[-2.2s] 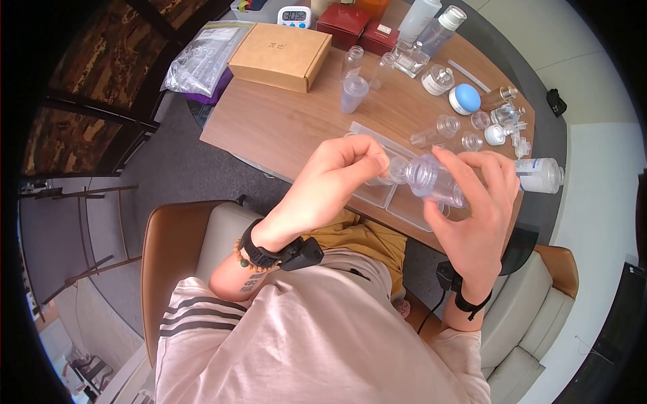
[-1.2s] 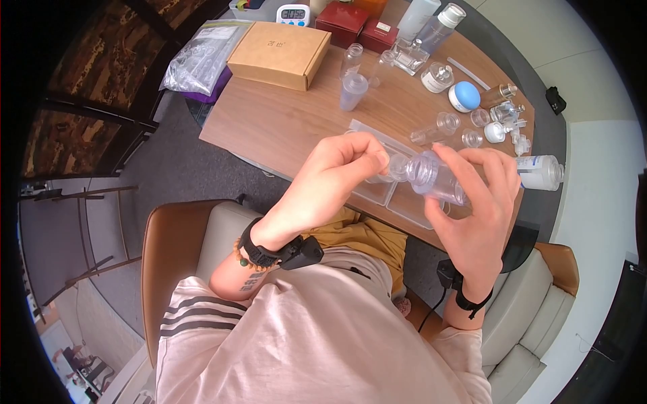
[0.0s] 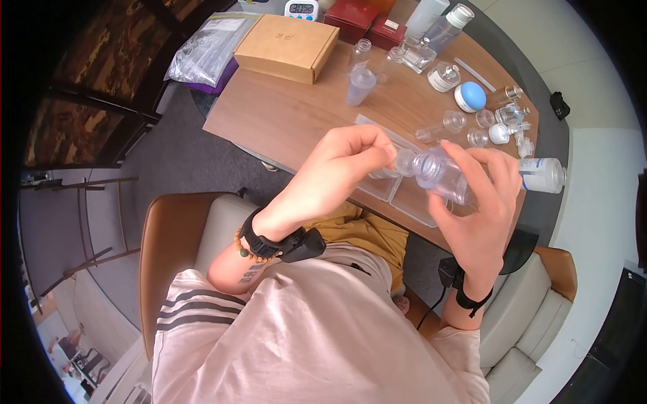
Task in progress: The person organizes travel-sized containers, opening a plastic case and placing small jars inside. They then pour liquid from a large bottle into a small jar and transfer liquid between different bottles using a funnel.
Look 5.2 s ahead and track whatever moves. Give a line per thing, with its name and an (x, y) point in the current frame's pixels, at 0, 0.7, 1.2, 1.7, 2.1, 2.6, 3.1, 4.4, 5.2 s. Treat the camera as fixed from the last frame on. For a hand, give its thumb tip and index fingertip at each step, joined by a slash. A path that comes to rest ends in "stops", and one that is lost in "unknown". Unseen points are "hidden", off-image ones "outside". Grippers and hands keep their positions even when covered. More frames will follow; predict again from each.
wide clear purple-tinted bottle: (444, 176) (452, 189) (441, 190) (434, 189) stops
small clear plastic funnel: (405, 162) (408, 162) (404, 160) (404, 151) (354, 147) (359, 155) (363, 159) (366, 158) (368, 155)
small clear travel bottle: (383, 172) (383, 172) (383, 172) (383, 172) (383, 172) (384, 166) (412, 154) (405, 93) (408, 94)
left hand: (393, 153)/(390, 166) (393, 153)/(387, 169) (387, 147)/(379, 165) (387, 141)/(382, 158) (337, 152)/(336, 151) (348, 162)/(347, 157) (352, 169)/(351, 164) stops
right hand: (443, 193)/(447, 148) (438, 200)/(463, 172) (431, 198)/(456, 177) (421, 198)/(445, 175) (433, 212)/(463, 183) (398, 182)/(398, 147) (432, 175)/(434, 132) (424, 99)/(421, 77) (464, 151)/(487, 144)

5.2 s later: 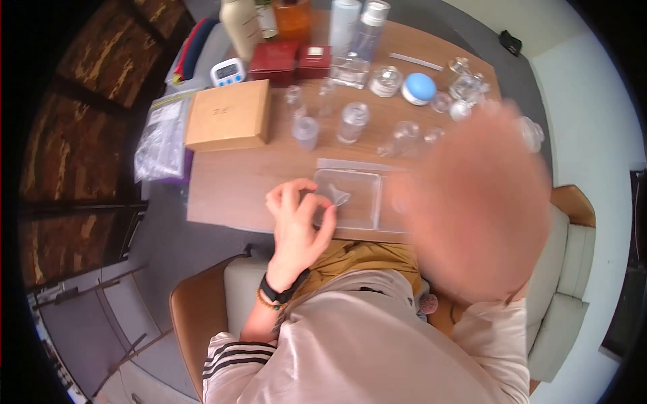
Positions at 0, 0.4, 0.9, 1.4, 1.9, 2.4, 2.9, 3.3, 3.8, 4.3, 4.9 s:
small clear plastic funnel: (339, 195) (338, 197) (339, 196) (338, 197) (341, 197) (341, 199) (320, 197) (316, 204) (329, 205) (376, 196) (377, 192)
small clear travel bottle: (399, 138) (399, 138) (399, 138) (399, 138) (399, 138) (399, 141) (377, 184) (358, 197) (356, 204) stops
left hand: (328, 210)/(326, 206) (326, 209)/(324, 207) (328, 209)/(323, 207) (330, 210)/(328, 206) (327, 210)/(326, 206) (329, 211)/(328, 207) (307, 206)/(305, 202) (301, 207)/(301, 208) (309, 207)/(309, 213) (348, 191)/(346, 199) (355, 188)/(357, 190)
right hand: (392, 218)/(417, 198) (349, 388)/(376, 356) outside/(365, 354) (416, 358)/(434, 341) (420, 340)/(444, 321) (417, 140)/(408, 118) (403, 200)/(398, 168) (373, 210)/(364, 186) (363, 224)/(356, 182) (386, 224)/(392, 181) (380, 209)/(382, 179)

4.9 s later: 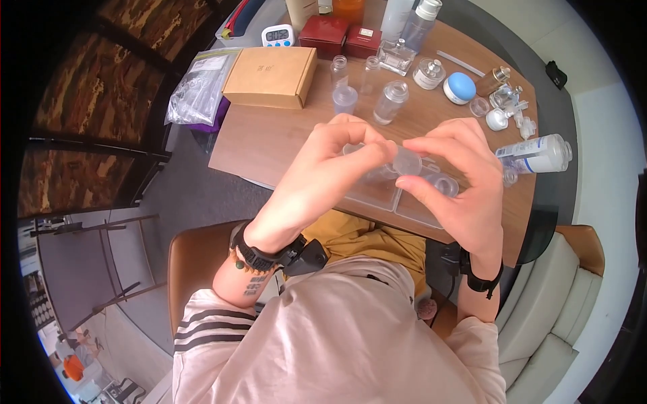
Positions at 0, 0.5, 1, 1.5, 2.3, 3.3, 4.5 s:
left hand: (386, 151)/(386, 157) (381, 152)/(374, 164) (378, 155)/(373, 162) (379, 153)/(381, 156) (383, 162)/(384, 162) (383, 161)/(384, 165) unknown
right hand: (405, 180)/(413, 147) (463, 184)/(483, 171) (428, 208)/(460, 174) (422, 202)/(449, 175) (434, 195)/(449, 154) (445, 202)/(447, 149) (448, 199)/(450, 155)

